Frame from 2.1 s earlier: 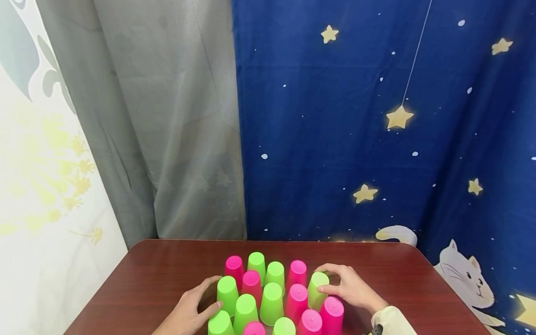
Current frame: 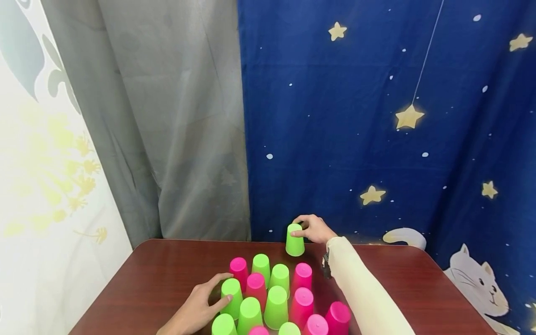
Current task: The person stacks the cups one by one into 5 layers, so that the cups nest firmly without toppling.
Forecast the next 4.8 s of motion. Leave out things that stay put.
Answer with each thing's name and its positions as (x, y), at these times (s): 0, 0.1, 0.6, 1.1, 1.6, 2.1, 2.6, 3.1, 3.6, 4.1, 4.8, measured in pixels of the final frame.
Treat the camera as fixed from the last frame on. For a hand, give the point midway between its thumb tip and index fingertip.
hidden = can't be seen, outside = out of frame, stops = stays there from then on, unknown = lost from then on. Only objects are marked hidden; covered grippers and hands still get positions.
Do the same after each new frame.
green plastic cup: (295, 240) (291, 239) (280, 240) stops
green plastic cup: (232, 298) (232, 298) (232, 298) (232, 298) (232, 298) (231, 297) (222, 294) (213, 274) (230, 254) (241, 246) (255, 241)
left hand: (229, 288) (229, 288) (230, 287) (230, 287) (230, 287) (229, 289) (218, 284) (208, 264) (227, 246) (238, 239) (250, 236)
right hand: (287, 231) (284, 230) (271, 230) (270, 234) (274, 235) (276, 228) (294, 227) (304, 263) (312, 288) (333, 309) (339, 326)

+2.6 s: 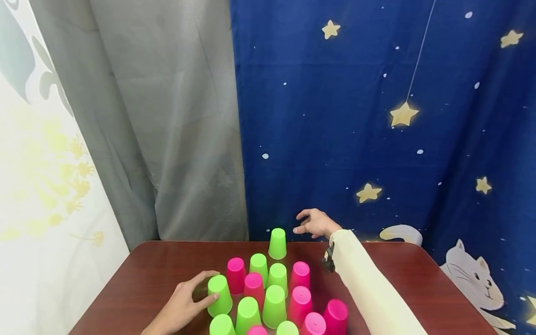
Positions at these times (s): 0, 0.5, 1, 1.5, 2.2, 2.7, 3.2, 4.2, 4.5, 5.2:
green plastic cup: (219, 296) (210, 276) (227, 255) (238, 247) (253, 242) (256, 241) stops
pink plastic cup: (336, 317) (336, 317) (336, 317) (336, 317) (341, 322) (340, 322) (340, 322) (338, 317) (334, 304) (322, 269)
left hand: (216, 286) (205, 265) (224, 247) (236, 240) (248, 236) (252, 237) (251, 236) (234, 242) (223, 249) (216, 293)
right hand: (291, 226) (302, 263) (310, 287) (331, 308) (338, 324) (335, 325) (335, 322) (335, 314) (330, 297) (318, 263)

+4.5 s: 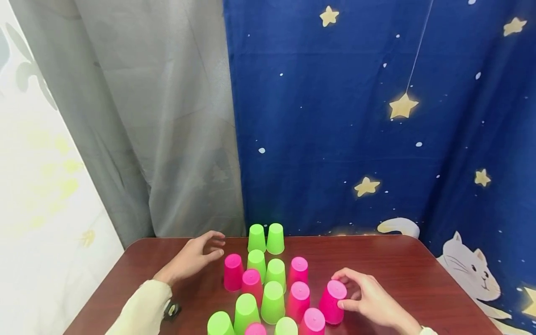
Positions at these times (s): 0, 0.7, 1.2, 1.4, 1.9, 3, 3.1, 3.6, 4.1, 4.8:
pink plastic cup: (333, 301) (320, 266) (313, 255) (306, 249) (297, 240) stops
green plastic cup: (220, 325) (220, 325) (220, 325) (220, 325) (220, 325) (220, 325) (220, 325) (223, 325) (213, 318) (207, 294)
left hand: (219, 247) (214, 293) (214, 319) (215, 322) (215, 327) (216, 329) (216, 329) (217, 328) (208, 315) (202, 285)
right hand: (330, 294) (317, 259) (309, 248) (303, 242) (293, 233) (292, 230) (291, 230) (291, 229) (302, 230) (310, 266)

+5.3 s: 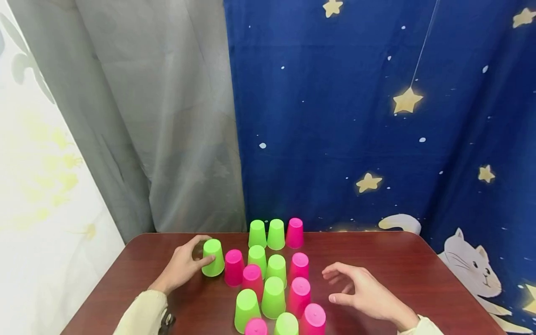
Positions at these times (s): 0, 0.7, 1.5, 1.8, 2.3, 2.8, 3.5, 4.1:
green plastic cup: (213, 258) (230, 237) (236, 238) stops
pink plastic cup: (313, 320) (313, 320) (313, 320) (313, 320) (313, 320) (313, 320) (320, 315) (326, 292)
left hand: (209, 249) (225, 230) (231, 233) (232, 232) (232, 231) (229, 231) (215, 247) (213, 287)
right hand: (320, 288) (318, 315) (307, 321) (307, 320) (307, 320) (308, 320) (316, 309) (321, 282)

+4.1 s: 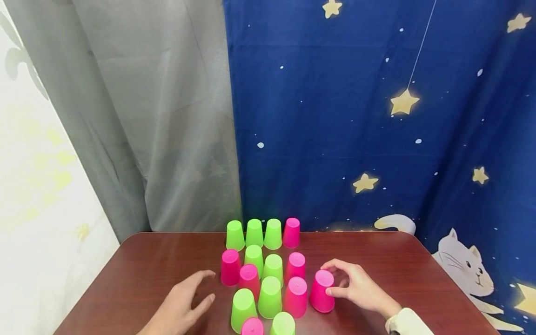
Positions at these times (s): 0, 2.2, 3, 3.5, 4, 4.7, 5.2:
pink plastic cup: (323, 291) (311, 233) stops
pink plastic cup: (253, 328) hidden (191, 315) (197, 275) (215, 239) (236, 211) (243, 214)
right hand: (318, 282) (309, 227) (312, 230) (316, 231) (306, 248) (294, 290) (291, 290)

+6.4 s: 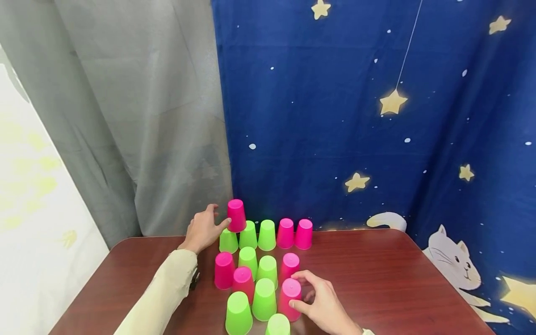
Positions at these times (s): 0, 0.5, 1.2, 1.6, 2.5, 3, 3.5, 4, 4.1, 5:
pink plastic cup: (291, 300) (293, 297) (294, 280) (287, 262) (265, 222) (261, 216) stops
left hand: (218, 215) (196, 258) (233, 304) (239, 304) (241, 306) (240, 306) (240, 307) (241, 305) (240, 305) (239, 310)
right hand: (285, 293) (287, 288) (288, 270) (280, 252) (258, 213) (255, 208) (252, 207) (255, 206) (257, 206) (280, 253)

